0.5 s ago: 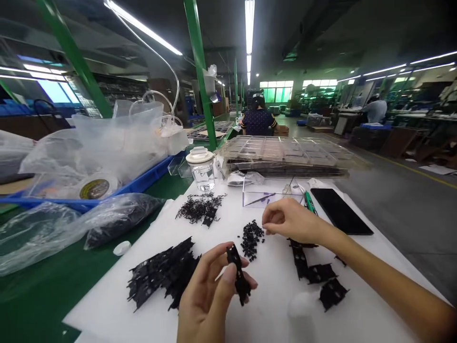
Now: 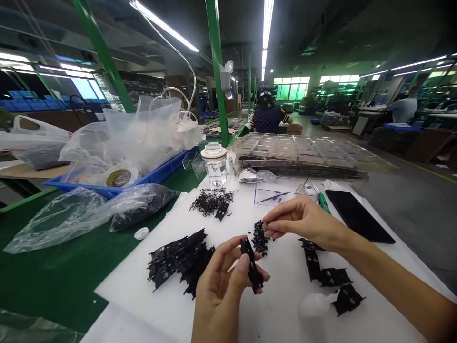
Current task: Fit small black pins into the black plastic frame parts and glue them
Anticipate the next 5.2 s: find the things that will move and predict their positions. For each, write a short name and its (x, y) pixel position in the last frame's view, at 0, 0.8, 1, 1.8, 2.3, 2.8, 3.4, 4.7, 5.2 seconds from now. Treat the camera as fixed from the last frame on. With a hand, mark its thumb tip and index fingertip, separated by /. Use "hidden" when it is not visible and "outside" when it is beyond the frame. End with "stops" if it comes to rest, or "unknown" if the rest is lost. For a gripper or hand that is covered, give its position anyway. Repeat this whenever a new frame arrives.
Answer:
black plastic frame part: (251, 265) (250, 252) (250, 252) (251, 252) (251, 251) (253, 251) (255, 253) stops
small black pin: (265, 230) (252, 239) (250, 244) (251, 246) hidden hidden hidden hidden hidden
left hand: (245, 249)/(246, 241) (251, 255)/(246, 233) (252, 256)/(246, 233) (254, 255)/(245, 232) (257, 259)/(248, 234) (260, 260)/(251, 235) (264, 262)/(258, 235) (264, 263)/(258, 238) (268, 264)/(263, 240)
right hand: (265, 227)/(262, 225) (258, 243)/(249, 240) (256, 247)/(249, 252) (253, 249)/(250, 252) (255, 247)/(250, 255) (258, 246)/(256, 254) (261, 249)/(258, 259) (259, 249)/(257, 254) (259, 252)/(259, 259)

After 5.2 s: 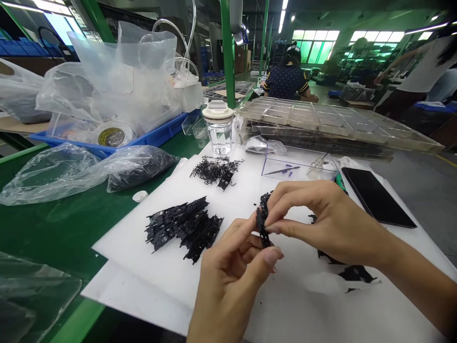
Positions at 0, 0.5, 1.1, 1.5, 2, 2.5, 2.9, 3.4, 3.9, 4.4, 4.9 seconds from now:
black plastic frame part: (264, 230) (265, 235) (243, 226) (251, 228) (256, 229) (258, 230) (260, 230) (260, 228) stops
small black pin: hidden hidden hidden (280, 210) (279, 205) (272, 222) (269, 220) (264, 220) (263, 218) hidden hidden
left hand: (281, 242)/(276, 214) (270, 237)/(269, 210) (241, 226)/(231, 204) (249, 231)/(239, 210) (257, 232)/(245, 210) (260, 232)/(252, 209) (261, 231)/(254, 209) (259, 229)/(256, 218) (263, 229)/(260, 223) stops
right hand: (269, 227)/(269, 234) (261, 225)/(260, 211) (288, 203)/(282, 209) (288, 209)/(284, 218) (281, 208)/(277, 209) (275, 228)/(268, 223) (273, 228)/(267, 224) (269, 221)/(260, 225) (265, 220)/(263, 225) (266, 218)/(266, 226) (268, 221)/(263, 230)

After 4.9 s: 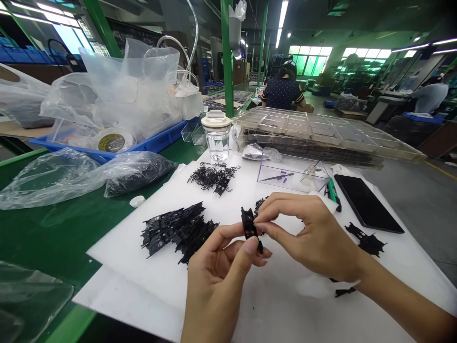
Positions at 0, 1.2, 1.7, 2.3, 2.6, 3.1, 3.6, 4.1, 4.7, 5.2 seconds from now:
left hand: (257, 234)/(255, 229) (258, 235)/(259, 232) (257, 233)/(258, 230) (261, 237)/(261, 232) (260, 237)/(259, 232) (259, 237)/(259, 235) (264, 239)/(260, 233) (259, 235)/(260, 232) (258, 236)/(262, 236) (260, 234)/(267, 237)
right hand: (261, 226)/(255, 233) (258, 231)/(258, 231) (258, 225)/(256, 231) (258, 223)/(258, 229) (258, 224)/(257, 232) (260, 227)/(260, 234) (261, 226)/(259, 234) (258, 227)/(258, 231) (256, 214)/(244, 214) (252, 221)/(241, 222)

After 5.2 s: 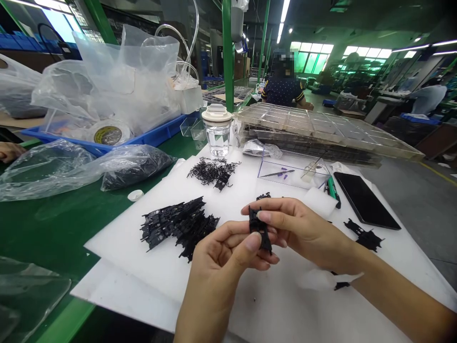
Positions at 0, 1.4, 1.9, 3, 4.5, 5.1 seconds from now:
black plastic frame part: (259, 230) (261, 212) (257, 210) (272, 225) (289, 253) (290, 253)
white glue squeeze bottle: (318, 279) (318, 279) (318, 279) (318, 224) (361, 219) (357, 219)
right hand: (255, 215)/(244, 215) (268, 198)/(268, 205) (267, 192)/(267, 208) (314, 241)/(296, 220) (342, 209)/(330, 229) (341, 210)/(332, 236)

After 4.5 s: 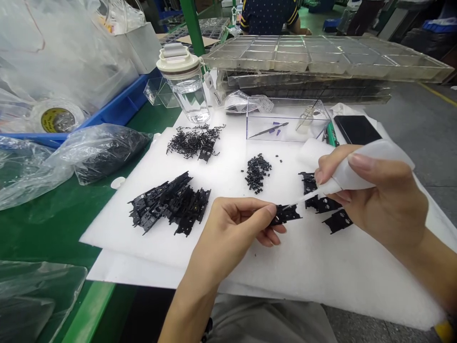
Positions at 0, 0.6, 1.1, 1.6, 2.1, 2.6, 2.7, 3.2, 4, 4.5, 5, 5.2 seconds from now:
black plastic frame part: (281, 214) (282, 214) (282, 216) (284, 215) (284, 215) (282, 215) (283, 216) (282, 217) (272, 208) (250, 195) (244, 202) (242, 200)
white glue squeeze bottle: (368, 167) (363, 169) (359, 168) (364, 165) (360, 167) (349, 175) (350, 177) (348, 184) (309, 160) (268, 209) stops
left hand: (281, 205)/(290, 216) (279, 205)/(291, 223) (280, 207)/(292, 225) (282, 205)/(296, 225) (282, 205)/(293, 225) (283, 207)/(293, 224) (283, 207)/(293, 224) (282, 208)/(293, 224) (274, 207)/(278, 205) (256, 199)/(258, 189) (251, 200)/(250, 200) (249, 199)/(249, 201)
right hand: (341, 159)/(325, 185) (340, 161)/(328, 192) (339, 160)/(333, 190) (344, 161)/(338, 192) (342, 162)/(335, 190) (349, 171)/(353, 190) (349, 171)/(349, 188) (344, 175)/(351, 199) (306, 171)/(305, 149) (281, 202)/(275, 192) (325, 186)/(312, 158) (344, 114)/(344, 115)

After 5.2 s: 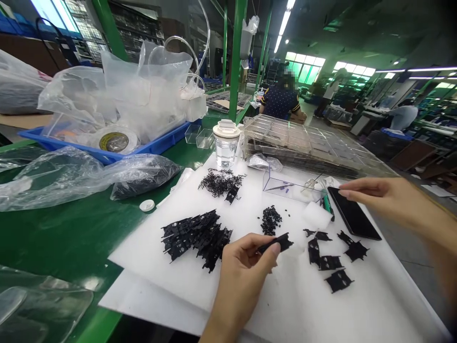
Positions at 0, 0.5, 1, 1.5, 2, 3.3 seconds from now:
thin metal pick tool: (315, 183) (315, 180) (315, 180) (315, 202) (302, 214) (345, 159)
left hand: (283, 245)/(280, 247) (282, 243)/(278, 242) (278, 239)/(274, 236) (271, 238)/(276, 238) (274, 239)/(277, 234) (274, 236)/(280, 238)
right hand: (341, 195)/(340, 193) (317, 176)/(317, 178) (318, 177)/(319, 175) (321, 192)/(328, 184) (299, 216)/(305, 208) (335, 164)/(343, 160)

